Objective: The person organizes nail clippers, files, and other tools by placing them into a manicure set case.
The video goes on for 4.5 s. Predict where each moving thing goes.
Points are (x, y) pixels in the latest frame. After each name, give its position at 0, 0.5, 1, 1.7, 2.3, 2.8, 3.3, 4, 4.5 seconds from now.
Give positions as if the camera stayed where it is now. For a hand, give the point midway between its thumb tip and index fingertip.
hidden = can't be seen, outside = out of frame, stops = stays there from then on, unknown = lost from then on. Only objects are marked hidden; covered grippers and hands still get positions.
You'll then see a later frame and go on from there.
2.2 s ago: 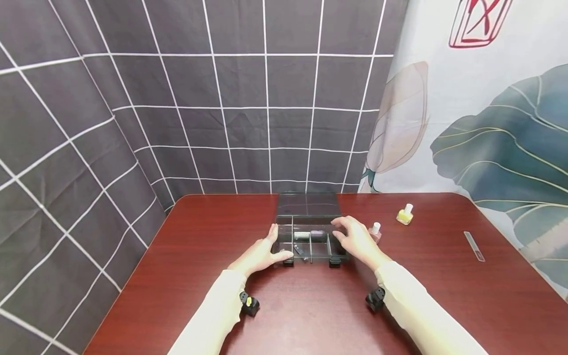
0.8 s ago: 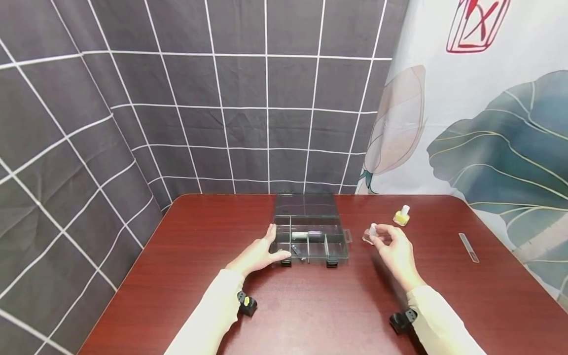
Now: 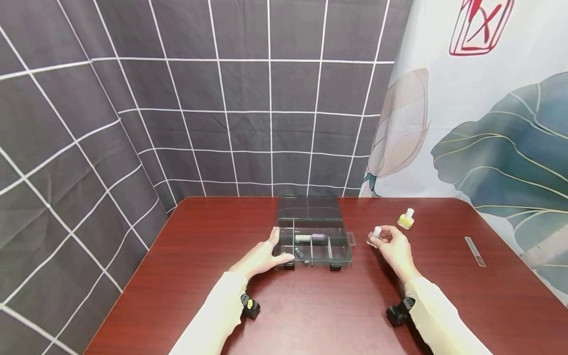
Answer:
pink nail polish bottle with white cap: (375, 237) (374, 235) (371, 235) (363, 228) (356, 221) (343, 219) (329, 219) (317, 223) (313, 227)
right hand: (380, 236) (374, 237) (368, 239) (361, 231) (357, 225) (344, 223) (334, 225) (323, 228) (320, 228)

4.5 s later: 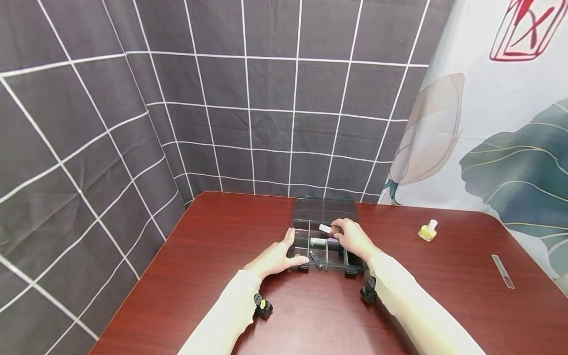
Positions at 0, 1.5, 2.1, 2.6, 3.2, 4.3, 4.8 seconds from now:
right hand: (337, 232) (349, 230) (374, 228) (399, 229) (428, 230) (439, 231) (435, 232)

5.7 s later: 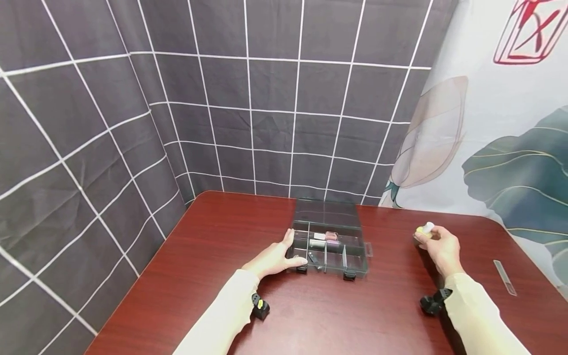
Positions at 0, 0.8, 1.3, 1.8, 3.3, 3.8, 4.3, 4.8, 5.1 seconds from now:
yellow nail polish bottle with white cap: (423, 232) (414, 229) (400, 225) (382, 225) (351, 231) (348, 233) (348, 239) stops
right hand: (427, 233) (416, 229) (402, 227) (383, 227) (354, 235) (354, 237) (353, 240) (359, 234) (369, 233)

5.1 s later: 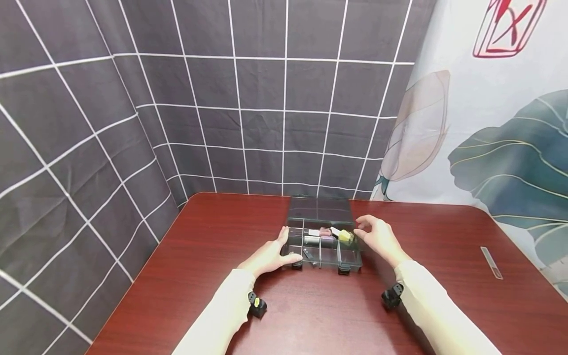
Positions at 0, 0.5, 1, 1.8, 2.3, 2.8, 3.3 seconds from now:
right hand: (361, 227) (378, 229) (398, 231) (437, 235) (464, 244) (488, 256) (501, 266)

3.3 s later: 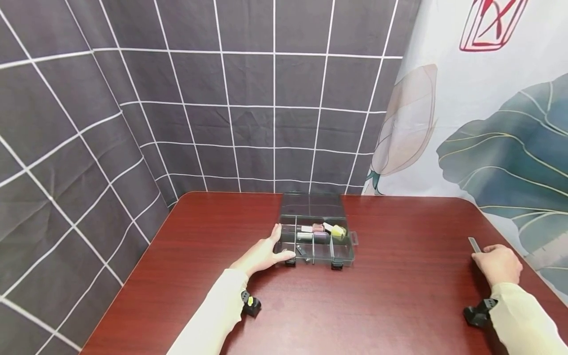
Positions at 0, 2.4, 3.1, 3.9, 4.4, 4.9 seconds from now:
clear glass nail file: (478, 250) (441, 240) (410, 223) (372, 214) (353, 212) (337, 213)
right hand: (488, 256) (450, 248) (420, 232) (382, 218) (364, 217) (348, 218)

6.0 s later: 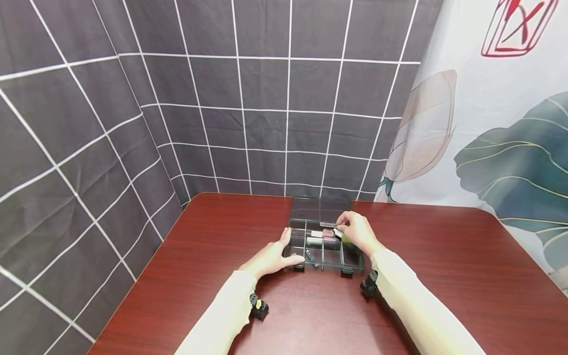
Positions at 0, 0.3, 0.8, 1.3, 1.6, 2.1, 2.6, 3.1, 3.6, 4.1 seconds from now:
left hand: (300, 244) (300, 244) (299, 244) (298, 238) (287, 210) (285, 204) (287, 188) (293, 204) (297, 231) (304, 254)
right hand: (343, 227) (342, 228) (345, 225) (365, 218) (365, 216) (363, 213) (368, 197) (370, 212) (363, 244) (358, 259)

